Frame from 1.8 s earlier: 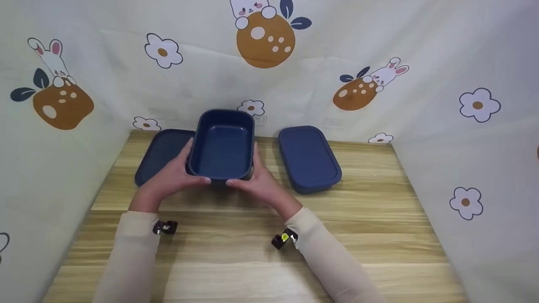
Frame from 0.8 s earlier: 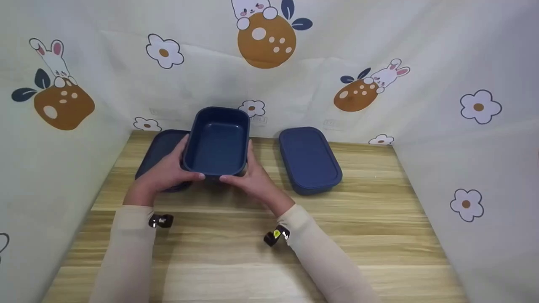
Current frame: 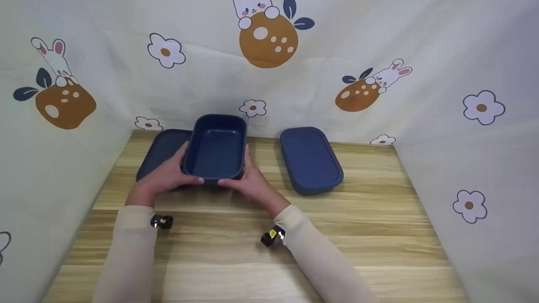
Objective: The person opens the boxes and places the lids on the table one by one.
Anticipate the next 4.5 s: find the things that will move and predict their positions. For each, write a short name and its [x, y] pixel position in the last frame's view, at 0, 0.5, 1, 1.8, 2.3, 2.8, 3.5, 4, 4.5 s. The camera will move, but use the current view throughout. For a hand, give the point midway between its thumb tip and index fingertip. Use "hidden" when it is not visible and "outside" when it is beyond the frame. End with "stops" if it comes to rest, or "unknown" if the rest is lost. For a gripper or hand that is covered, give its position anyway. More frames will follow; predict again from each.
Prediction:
left hand: [193, 161] [193, 164] [195, 166] [195, 167] [193, 166] [203, 156] [265, 188] [288, 177] [294, 172]
right hand: [231, 163] [229, 165] [229, 166] [230, 167] [230, 168] [242, 186] [315, 187] [336, 175] [331, 173]

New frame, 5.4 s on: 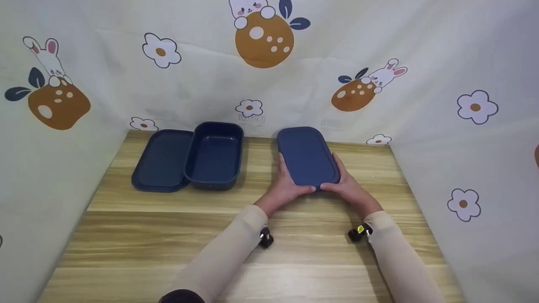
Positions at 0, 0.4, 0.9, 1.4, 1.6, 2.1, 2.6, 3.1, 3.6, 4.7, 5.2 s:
dark blue rectangular box: [307, 163] [308, 163] [309, 163] [308, 161] [307, 161] [301, 166] [296, 171] [287, 180] [279, 186] [274, 200] [275, 202]
blue rectangular lid: [307, 157] [308, 157] [310, 157] [309, 155] [307, 155] [301, 160] [296, 166] [287, 174] [279, 181] [275, 196] [275, 199]
left hand: [293, 172] [293, 172] [294, 172] [292, 170] [290, 170] [283, 174] [277, 180] [268, 188] [258, 195] [251, 212] [251, 215]
right hand: [324, 171] [323, 171] [325, 173] [324, 173] [322, 174] [315, 178] [307, 185] [300, 194] [293, 201] [290, 217] [290, 220]

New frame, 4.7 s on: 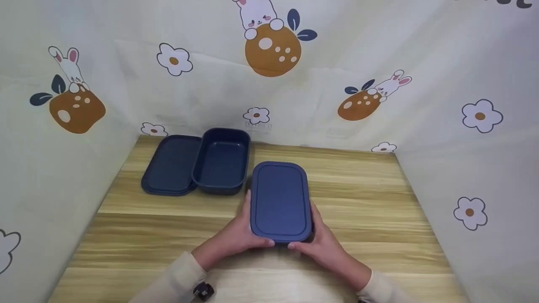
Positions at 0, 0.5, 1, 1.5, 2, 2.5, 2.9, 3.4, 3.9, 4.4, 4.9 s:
right hand: [296, 222] [295, 225] [295, 226] [295, 226] [299, 227] [297, 225] [285, 231] [269, 242] stops

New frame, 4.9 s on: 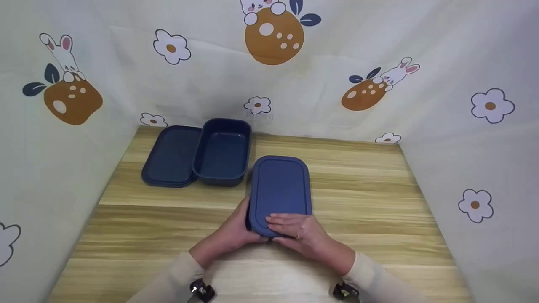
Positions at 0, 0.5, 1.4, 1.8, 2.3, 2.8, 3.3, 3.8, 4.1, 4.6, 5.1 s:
blue rectangular lid: [280, 195] [280, 195] [281, 195] [281, 194] [281, 194] [281, 194] [282, 193] [284, 190] [285, 189] [287, 188] [290, 184]
right hand: [268, 235] [268, 237] [271, 234] [271, 234] [271, 232] [271, 233] [271, 231] [276, 223] [280, 219] [282, 217] [288, 211]

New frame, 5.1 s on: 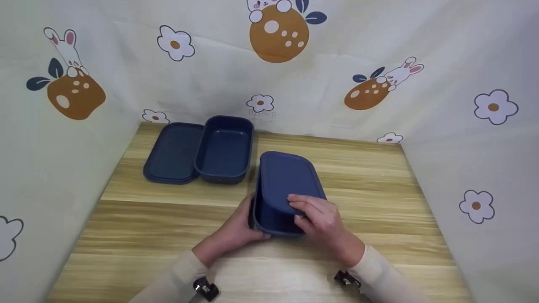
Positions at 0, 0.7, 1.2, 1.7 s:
blue rectangular lid: [292, 183] [302, 171] [309, 169] [315, 163]
right hand: [290, 209] [314, 189] [320, 184] [328, 179]

